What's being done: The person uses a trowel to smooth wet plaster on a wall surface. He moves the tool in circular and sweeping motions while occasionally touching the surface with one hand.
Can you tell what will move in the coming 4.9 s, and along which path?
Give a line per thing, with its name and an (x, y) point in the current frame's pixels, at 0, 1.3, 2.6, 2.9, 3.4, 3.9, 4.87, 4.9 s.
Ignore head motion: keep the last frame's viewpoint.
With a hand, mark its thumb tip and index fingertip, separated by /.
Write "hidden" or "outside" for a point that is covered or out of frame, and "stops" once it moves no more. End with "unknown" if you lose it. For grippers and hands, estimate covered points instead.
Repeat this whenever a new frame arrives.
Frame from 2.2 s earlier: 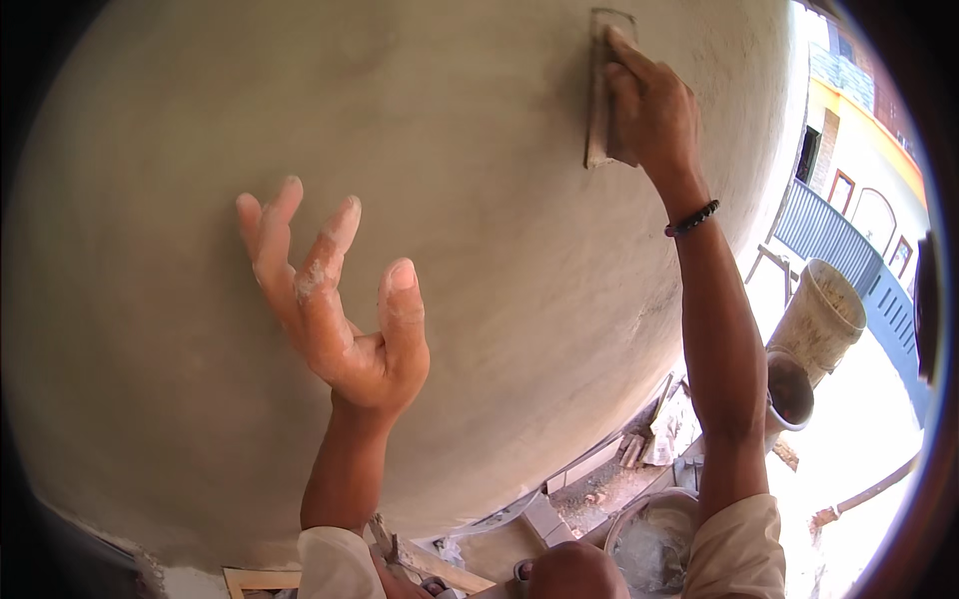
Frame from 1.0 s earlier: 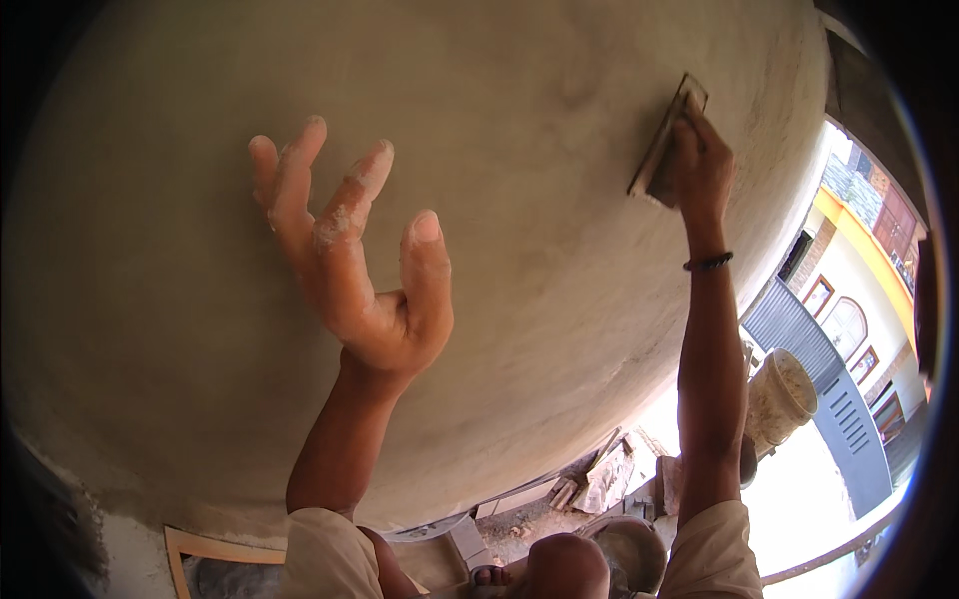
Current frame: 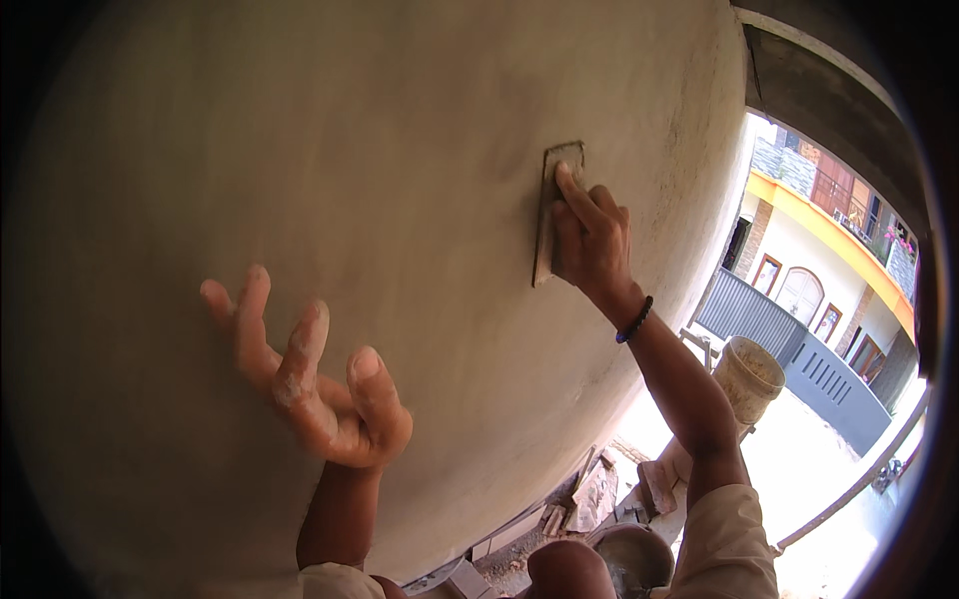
small rectangular plastering trowel: (556, 213) (557, 322) (463, 452) (493, 453) (496, 424) (525, 394) (535, 353) (560, 346)
left hand: (344, 350)/(306, 300) (323, 312)/(316, 280) (262, 290)/(236, 250) (293, 291)/(274, 248) (292, 294)/(266, 260) (288, 300)/(264, 265) (293, 307)/(271, 274) (294, 305)/(273, 272)
right hand: (577, 195)/(581, 157) (563, 320)/(574, 291) (471, 450)/(485, 434) (501, 450)/(513, 437) (504, 425)/(516, 407) (528, 399)/(541, 377) (566, 352)/(575, 336) (576, 341)/(583, 326)

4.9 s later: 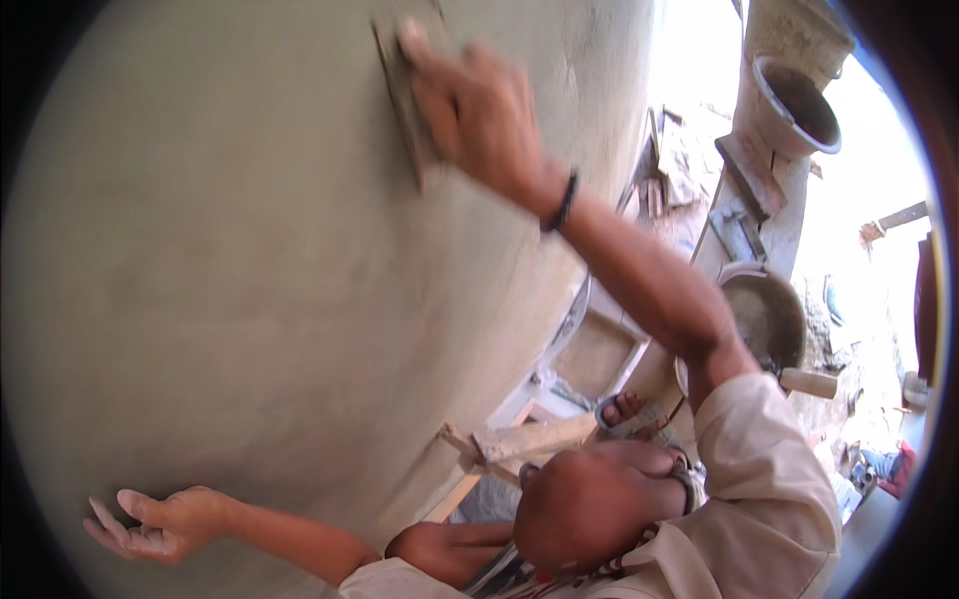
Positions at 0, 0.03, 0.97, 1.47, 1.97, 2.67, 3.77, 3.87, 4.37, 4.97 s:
small rectangular plastering trowel: (409, 97) (446, 55) (434, 248) (423, 252) (459, 341) (469, 303) (410, 287) (477, 305) (506, 287) (475, 275)
right hand: (460, 58)/(459, 24) (463, 31)/outside (451, 250)/(439, 209) (437, 252)/(417, 218) (468, 355)/(448, 335) (469, 327)/(456, 297) (436, 325)/(421, 282) (471, 315)/(471, 278) (502, 285)/(514, 253) (494, 256)/(504, 223)

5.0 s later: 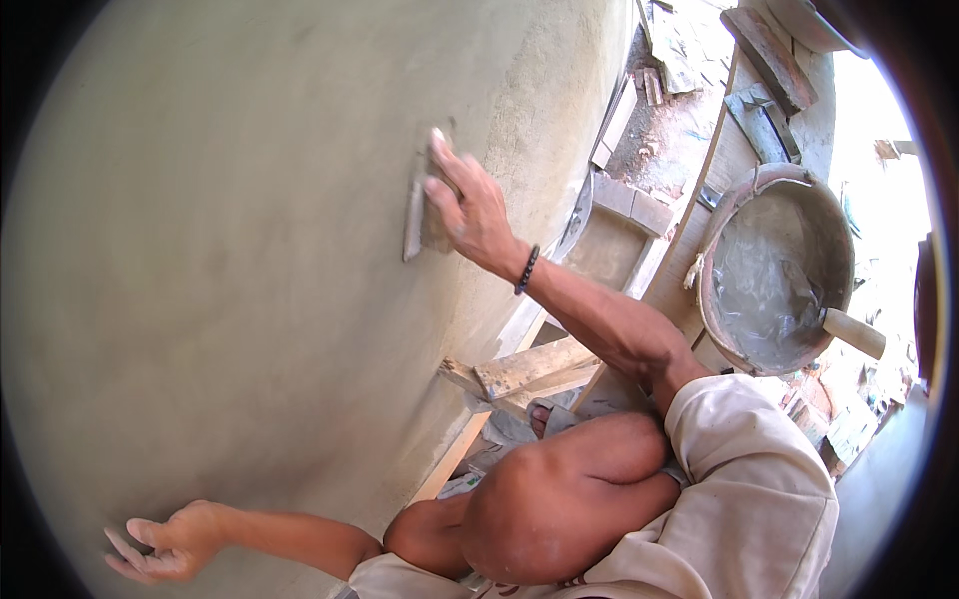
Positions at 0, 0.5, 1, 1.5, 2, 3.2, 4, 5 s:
small rectangular plastering trowel: (429, 198) (456, 121) (489, 65) (519, 42) (502, 0) (283, 221) (240, 279) (377, 337)
left hand: (120, 519)/(104, 521) (121, 519)/(108, 523) (115, 505)/(102, 508) (114, 505)/(100, 510) (119, 508)/(107, 508) (118, 479)/(107, 490) (307, 501)/(289, 501) (436, 344)/(379, 356)
right hand: (448, 170)/(455, 127) (460, 113)/(471, 67) (490, 56)/(502, 22) (526, 23)/(534, 4) outside (310, 226)/(253, 191) (254, 288)/(180, 249) (430, 331)/(358, 330)

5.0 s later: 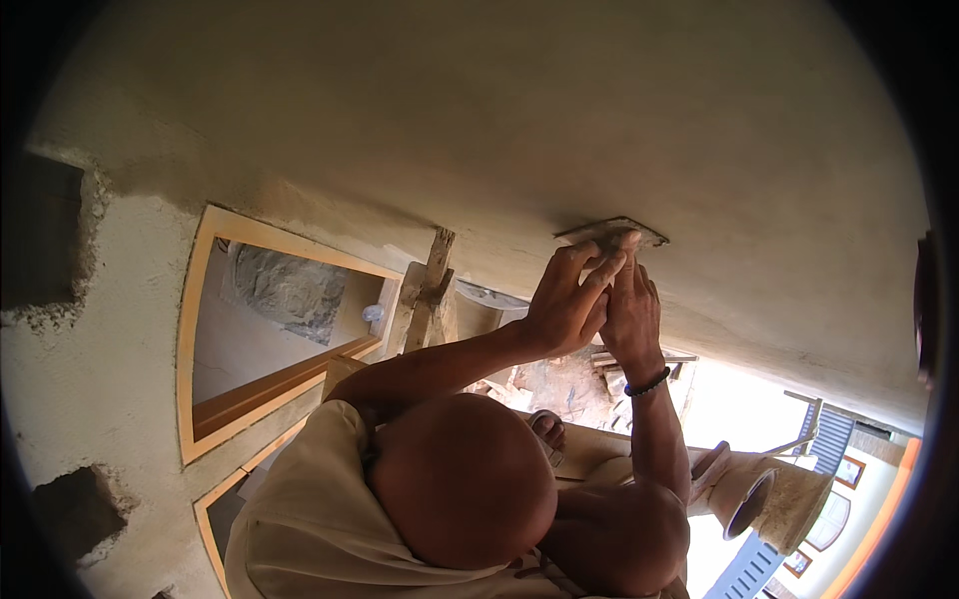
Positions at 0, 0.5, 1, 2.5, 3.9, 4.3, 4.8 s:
small rectangular plastering trowel: (611, 235) (575, 233) (527, 210) (557, 237) (540, 210) (494, 233) (539, 248)
left hand: (601, 295)/(623, 255) (585, 255)/(602, 228) (529, 228)/(528, 196) (563, 254)/(577, 227) (554, 227)/(555, 191) (506, 249)/(514, 229) (545, 265)/(565, 244)
right hand: (601, 282)/(637, 227) (627, 304)/(642, 249) (642, 323)/(654, 276) (662, 322)/(676, 286) (670, 338)/(680, 305) (665, 325)/(670, 292) (672, 327)/(679, 295)

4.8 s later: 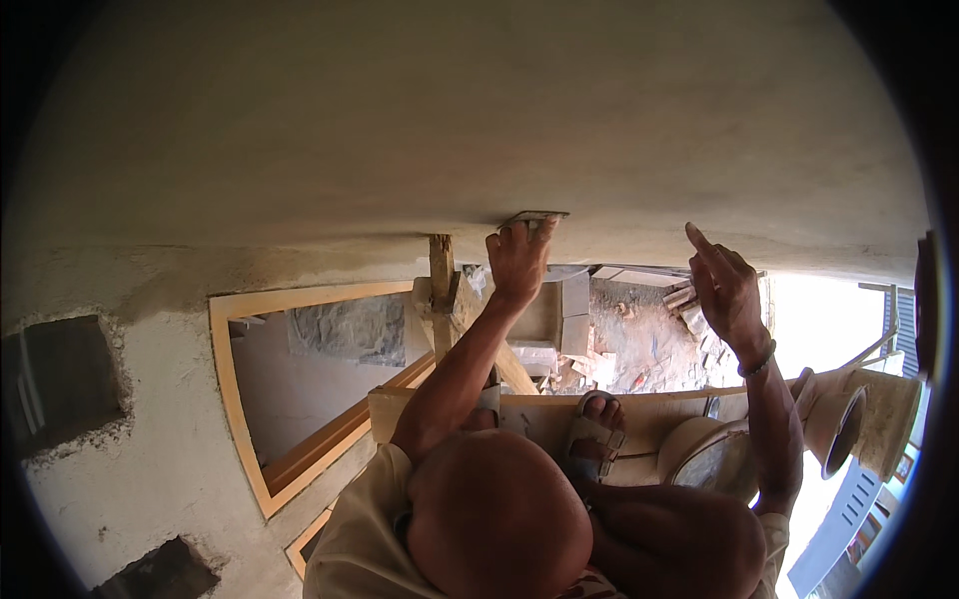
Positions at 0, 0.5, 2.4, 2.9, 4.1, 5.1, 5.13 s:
small rectangular plastering trowel: (532, 222) (505, 226) hidden (585, 185) (522, 209) (614, 214) (613, 215)
left hand: (548, 235)/(554, 208) (524, 244)/(515, 214) (223, 174)/(133, 187) (251, 71)/(113, 93) (251, 81)/(126, 96) (211, 109)/(98, 136) (207, 112)/(96, 139)
right hand: (700, 264)/(694, 224) (713, 286)/(711, 247) unknown

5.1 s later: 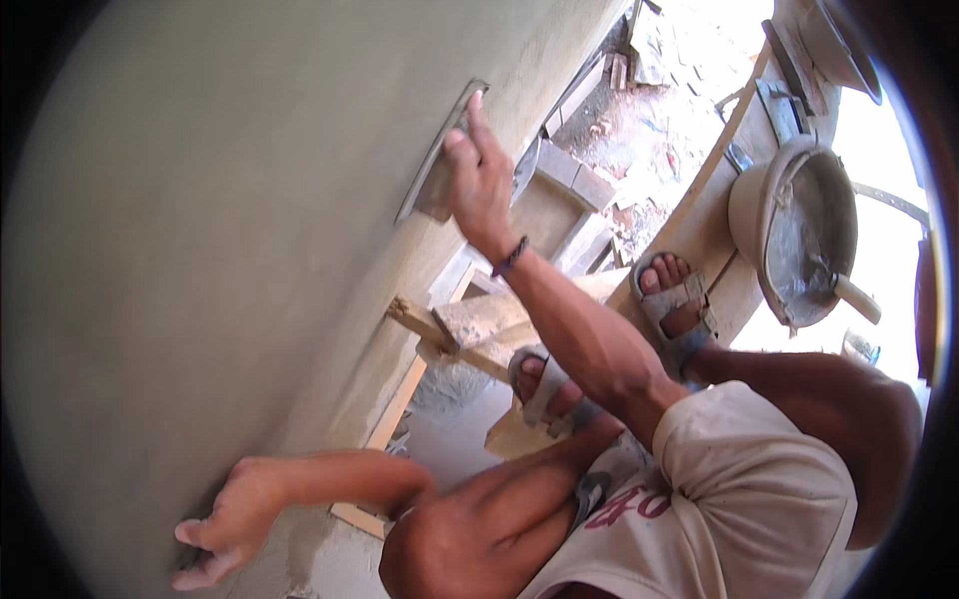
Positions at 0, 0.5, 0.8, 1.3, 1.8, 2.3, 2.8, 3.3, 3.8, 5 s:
small rectangular plastering trowel: (442, 154) (446, 136) (445, 152) (445, 130) (436, 170) (456, 175) (490, 105) (391, 236) (368, 270) (390, 249)
left hand: (176, 522)/(168, 572) (172, 506)/(159, 551) (175, 501)/(158, 545) (170, 495)/(155, 537) (173, 492)/(154, 532) (178, 495)/(154, 536) (179, 501)/(156, 542) (181, 499)/(157, 543) (181, 501)/(156, 542) (180, 489)/(155, 536)
right hand: (449, 146)/(470, 105) (453, 127)/(473, 77) (466, 122)/(485, 86) (478, 99)/(495, 70) (462, 136)/(481, 105) (468, 153)/(478, 126) (506, 83)/(525, 58) (397, 251)/(409, 190) (377, 281)/(390, 214) (393, 260)/(402, 204)

